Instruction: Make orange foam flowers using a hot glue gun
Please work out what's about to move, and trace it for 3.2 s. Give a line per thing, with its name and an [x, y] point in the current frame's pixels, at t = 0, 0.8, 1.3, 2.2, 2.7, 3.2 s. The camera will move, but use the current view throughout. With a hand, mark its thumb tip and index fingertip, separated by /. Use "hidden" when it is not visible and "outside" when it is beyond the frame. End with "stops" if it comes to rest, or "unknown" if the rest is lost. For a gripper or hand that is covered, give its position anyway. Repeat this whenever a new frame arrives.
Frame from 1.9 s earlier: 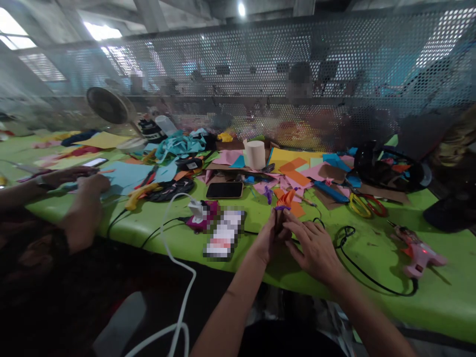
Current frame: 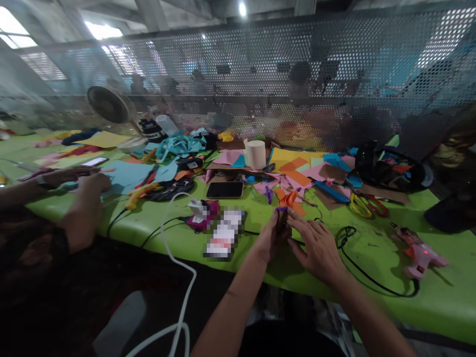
orange flame-shaped foam flower with purple band and brown stem: [284, 207] [285, 206] [285, 207] [289, 205] [289, 207] [298, 210]
left hand: [278, 207]/[288, 217] [286, 214]/[290, 210] [291, 217]/[287, 214] [293, 220]/[286, 218] [290, 215]/[295, 216] [301, 223]/[302, 213]
right hand: [291, 238]/[287, 225] [294, 236]/[289, 221] [295, 236]/[289, 220] [294, 237]/[290, 222] [304, 226]/[304, 215] [296, 228]/[298, 223]

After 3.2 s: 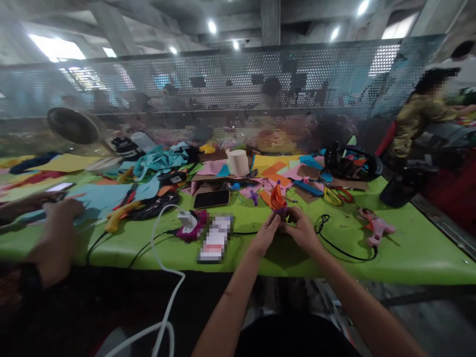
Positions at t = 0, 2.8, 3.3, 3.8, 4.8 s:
left hand: [282, 216]/[284, 209] [280, 221]/[286, 217] [287, 237]/[290, 236] [290, 242]/[287, 244] [314, 247]/[319, 228]
right hand: [279, 222]/[281, 218] [321, 207]/[330, 228] [291, 239]/[301, 250] [291, 240]/[305, 250] [366, 228]/[365, 228]

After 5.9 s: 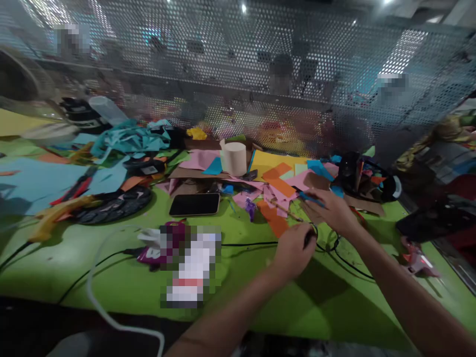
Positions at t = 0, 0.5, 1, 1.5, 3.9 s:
stack of colored sheets with yellow top: [280, 164] [280, 164] [280, 164] [280, 164] [333, 79]
left hand: [312, 238]/[315, 239] [325, 259]/[329, 256] [327, 262]/[331, 258] [331, 268]/[333, 263] [303, 226]/[303, 220]
right hand: [307, 202]/[303, 194] [284, 201]/[283, 192] [280, 199]/[280, 190] [272, 186]/[272, 174] [367, 65]/[348, 67]

